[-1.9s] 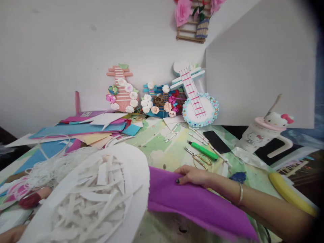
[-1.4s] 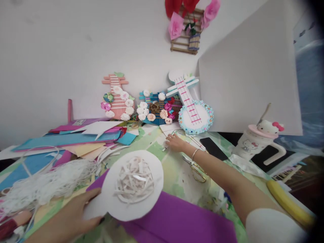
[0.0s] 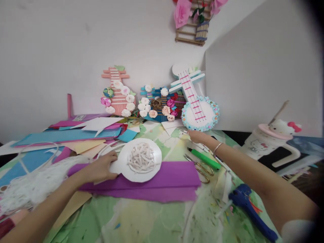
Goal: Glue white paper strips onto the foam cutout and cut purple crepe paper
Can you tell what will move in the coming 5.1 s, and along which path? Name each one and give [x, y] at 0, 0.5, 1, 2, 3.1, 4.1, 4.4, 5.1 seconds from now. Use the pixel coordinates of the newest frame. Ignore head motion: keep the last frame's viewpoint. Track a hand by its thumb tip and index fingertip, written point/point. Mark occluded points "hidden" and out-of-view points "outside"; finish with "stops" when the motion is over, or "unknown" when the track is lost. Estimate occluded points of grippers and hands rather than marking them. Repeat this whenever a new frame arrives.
purple crepe paper sheet: [152, 182] [152, 182] [152, 182] [139, 153] [141, 154] [141, 154] [141, 154] [143, 151]
white foam cutout with paper strips: [138, 161] [134, 163] [141, 145] [152, 177] [152, 192] stops
green utility knife: [205, 159] [198, 156] [210, 158] stops
gold-handled scissors: [200, 168] [204, 171] [207, 165] stops
left hand: [117, 173]/[117, 167] [111, 173]/[115, 165] [128, 157]/[124, 153] [139, 199]/[132, 193] [146, 182]/[149, 179] [145, 184]/[150, 181] [145, 185]/[150, 183] [123, 167]/[124, 157]
right hand: [188, 140]/[189, 136] [194, 165]/[195, 153] [202, 156]/[204, 149] [176, 155]/[173, 156] [170, 168]/[168, 169] [168, 177]/[165, 174] [166, 178]/[162, 175] [177, 164]/[171, 159]

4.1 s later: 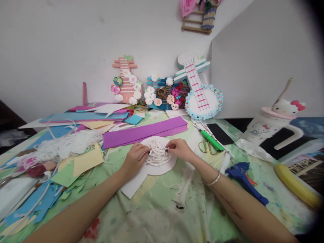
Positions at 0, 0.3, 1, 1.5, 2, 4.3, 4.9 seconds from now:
purple crepe paper sheet: [146, 132] [146, 132] [148, 131] [149, 130] [145, 111] [119, 152] [142, 153]
left hand: [148, 152]/[152, 150] [148, 152]/[152, 151] [129, 142]/[130, 134] [141, 130]/[142, 130] [142, 94]/[140, 97] [124, 128]/[125, 126] [127, 122]/[129, 125]
right hand: [169, 151]/[166, 149] [167, 150]/[163, 148] [178, 141]/[172, 137] [181, 139]/[177, 136] [178, 132]/[176, 130] [144, 101]/[144, 103] [176, 134]/[175, 135]

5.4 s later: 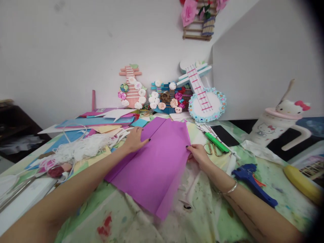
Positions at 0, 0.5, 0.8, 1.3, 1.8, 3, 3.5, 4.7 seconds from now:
purple crepe paper sheet: [154, 162] [155, 163] [155, 164] [154, 163] [161, 161] [167, 163] [170, 166] [168, 165]
left hand: [148, 138]/[144, 130] [145, 145]/[145, 139] [144, 145]/[144, 141] [138, 131]/[138, 132] [134, 132]/[133, 130] unknown
right hand: [186, 148]/[186, 149] [187, 147]/[187, 149] [188, 147]/[188, 149] [190, 145]/[190, 148] [206, 140]/[206, 142] [219, 155]/[220, 161] [219, 160]/[222, 163] [219, 160]/[221, 163]

